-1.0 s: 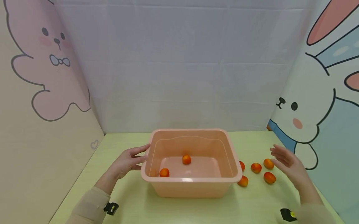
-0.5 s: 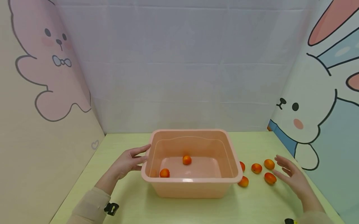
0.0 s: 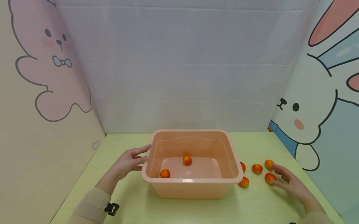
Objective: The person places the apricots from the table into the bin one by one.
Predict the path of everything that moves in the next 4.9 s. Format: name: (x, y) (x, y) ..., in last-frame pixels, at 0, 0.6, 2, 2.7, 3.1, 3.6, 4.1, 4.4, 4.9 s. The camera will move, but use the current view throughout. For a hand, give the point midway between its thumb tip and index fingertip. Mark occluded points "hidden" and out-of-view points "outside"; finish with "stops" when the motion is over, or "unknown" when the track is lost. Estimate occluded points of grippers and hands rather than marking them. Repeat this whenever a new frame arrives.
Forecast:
red-orange apricot: (271, 179) (271, 178) (268, 160) (250, 132) (234, 123) (202, 121) (183, 129) (177, 137) (174, 146)
right hand: (270, 172) (268, 176) (265, 160) (248, 133) (232, 124) (201, 122) (182, 131) (175, 139) (173, 148)

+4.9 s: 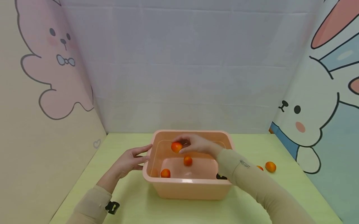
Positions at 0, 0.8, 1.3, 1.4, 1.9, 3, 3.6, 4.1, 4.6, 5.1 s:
red-orange apricot: (177, 147) (181, 174) stops
right hand: (175, 148) (178, 156) (178, 143) (181, 137) (201, 125) (254, 142) (269, 148) (271, 156) (271, 161) (269, 163)

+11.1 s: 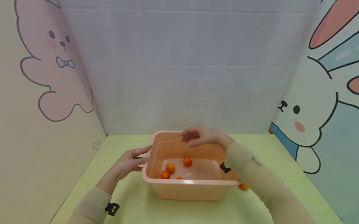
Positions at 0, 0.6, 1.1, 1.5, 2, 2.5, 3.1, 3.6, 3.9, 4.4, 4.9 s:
right hand: (183, 142) (201, 129) (223, 130) (235, 136) (246, 146) (256, 152) (257, 161) (256, 167) (256, 168) (254, 170) (256, 164)

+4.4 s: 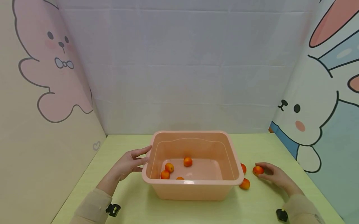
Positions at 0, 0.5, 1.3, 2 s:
red-orange apricot: (258, 170) (260, 165) (249, 131) hidden
right hand: (255, 170) (257, 164) (247, 130) unknown

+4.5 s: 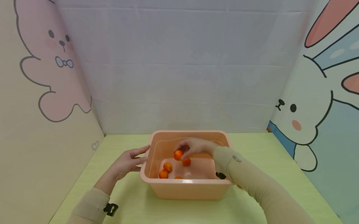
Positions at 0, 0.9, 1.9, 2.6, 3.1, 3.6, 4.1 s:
red-orange apricot: (178, 155) (180, 173) stops
right hand: (177, 157) (182, 133) (219, 129) (241, 143) (244, 153) (241, 164) (239, 167)

